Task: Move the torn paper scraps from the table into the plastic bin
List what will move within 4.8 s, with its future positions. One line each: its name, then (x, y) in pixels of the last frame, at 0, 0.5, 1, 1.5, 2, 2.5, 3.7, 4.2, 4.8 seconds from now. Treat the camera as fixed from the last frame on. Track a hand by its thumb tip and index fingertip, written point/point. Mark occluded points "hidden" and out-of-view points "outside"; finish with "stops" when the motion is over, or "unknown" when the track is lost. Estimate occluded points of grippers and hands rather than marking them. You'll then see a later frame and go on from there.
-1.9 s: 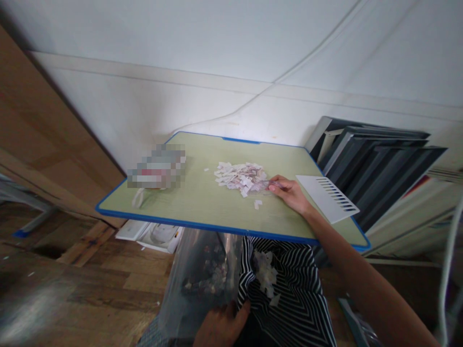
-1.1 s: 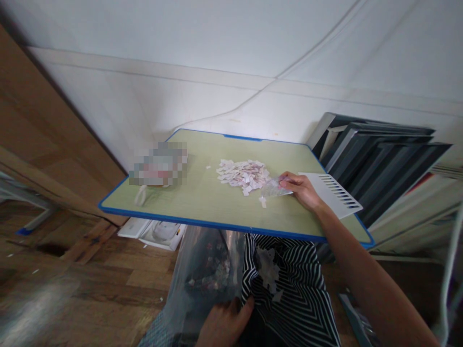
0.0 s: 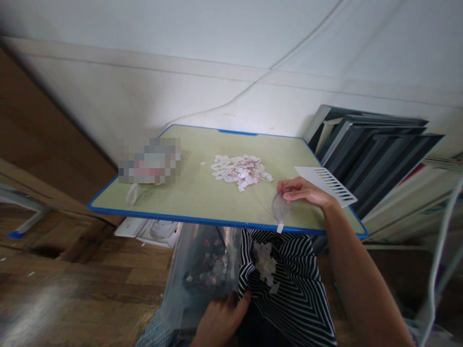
clear plastic protractor: (281, 205) (283, 205) (280, 203) (277, 204) (270, 195) (299, 170) (269, 201) (257, 201) (253, 200)
white slotted plastic sheet: (327, 184) (327, 184) (327, 184) (327, 184) (327, 184) (344, 192) hidden hidden hidden
right hand: (285, 199)/(285, 201) (286, 198)/(289, 201) (284, 195)/(284, 198) (280, 198)/(281, 203) (276, 191)/(273, 194) (306, 167)/(304, 169) (275, 197)/(273, 199) (264, 198)/(265, 202) (259, 197)/(262, 201)

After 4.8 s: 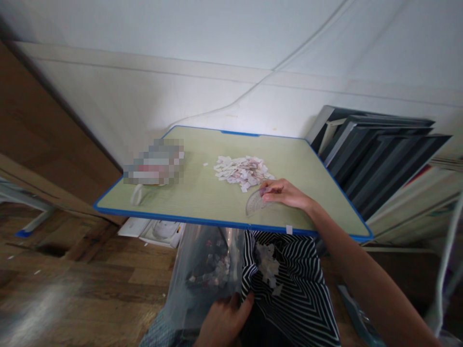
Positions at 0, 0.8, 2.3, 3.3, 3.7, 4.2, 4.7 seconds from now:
clear plastic protractor: (256, 201) (256, 204) (233, 191) (223, 214) (232, 198) (260, 180) (264, 184)
small white paper scrap: (289, 229) (289, 229) (286, 240) hidden hidden hidden hidden
small white paper scrap: hidden hidden hidden hidden hidden (244, 188) (250, 200)
right hand: (263, 199)/(265, 202) (261, 199)/(268, 202) (239, 194)/(242, 199) (231, 216)/(235, 221) (241, 199)/(245, 206) (269, 179)/(271, 185) (268, 180)/(271, 186)

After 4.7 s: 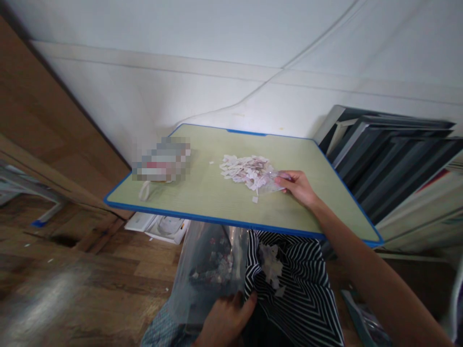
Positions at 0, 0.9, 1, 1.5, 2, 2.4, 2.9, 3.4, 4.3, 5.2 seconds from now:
clear plastic protractor: (269, 184) (271, 191) (272, 191) (274, 197) (274, 201) (279, 207) (276, 187) (269, 194) (267, 203) (262, 203)
small white paper scrap: (255, 200) (258, 204) (264, 210) (266, 212) (270, 219) (276, 226) hidden hidden hidden hidden
right hand: (273, 180)/(277, 186) (275, 186)/(274, 188) (276, 186)/(276, 188) (278, 192)/(279, 194) (279, 195)/(282, 197) (282, 201)/(287, 204) (281, 186)/(283, 191) (275, 192)/(277, 197) (275, 203)/(285, 215) (270, 204)/(280, 215)

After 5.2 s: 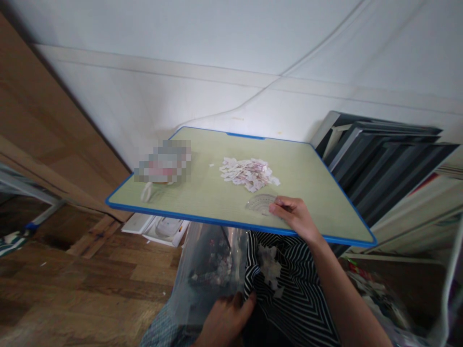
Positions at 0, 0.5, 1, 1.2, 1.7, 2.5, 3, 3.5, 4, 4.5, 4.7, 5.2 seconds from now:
clear plastic protractor: (261, 204) (289, 173) (296, 178) (293, 177) (291, 185) (287, 186) (279, 192) (282, 194) (287, 211) (288, 193) (290, 186) (279, 203)
small white paper scrap: hidden (278, 181) (278, 181) (270, 192) (269, 194) (269, 194) (267, 200) (269, 208) (281, 227) hidden hidden hidden
left hand: (240, 318)/(254, 295) (239, 318)/(255, 294) (235, 318)/(254, 294) (235, 317)/(254, 293) (234, 318)/(254, 294) (236, 317)/(254, 293) (235, 316)/(254, 294) (234, 319)/(254, 294) (233, 316)/(253, 294) (234, 318)/(253, 295) (234, 317)/(253, 294) (235, 309)/(254, 294)
right hand: (270, 205)/(279, 215) (294, 171)/(298, 182) (300, 177)/(304, 187) (301, 177)/(304, 186) (298, 182)/(304, 191) (293, 185)/(298, 193) (287, 190)/(292, 198) (289, 193)/(294, 199) (293, 205)/(299, 209) (295, 191)/(299, 198) (294, 186)/(298, 194) (287, 205)/(297, 215)

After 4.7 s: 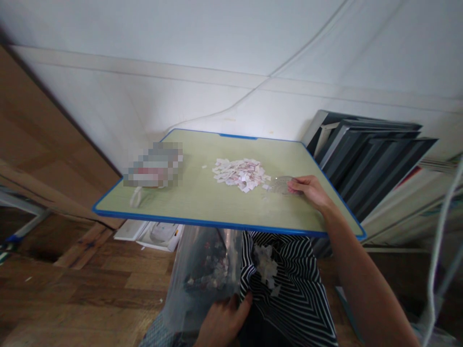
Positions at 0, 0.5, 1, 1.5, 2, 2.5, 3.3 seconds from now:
clear plastic protractor: (282, 185) (272, 202) (257, 209) (263, 214) (268, 200) (228, 206) (229, 209)
left hand: (231, 320)/(250, 295) (232, 312)/(251, 295) (233, 311)/(251, 295) (234, 314)/(251, 296) (235, 314)/(251, 294) (236, 317)/(252, 296) (238, 318)/(252, 294)
right hand: (286, 184)/(290, 192) (279, 204)/(290, 213) (268, 210)/(280, 219) (271, 212)/(283, 220) (273, 202)/(279, 215) (237, 207)/(247, 216) (238, 212)/(249, 221)

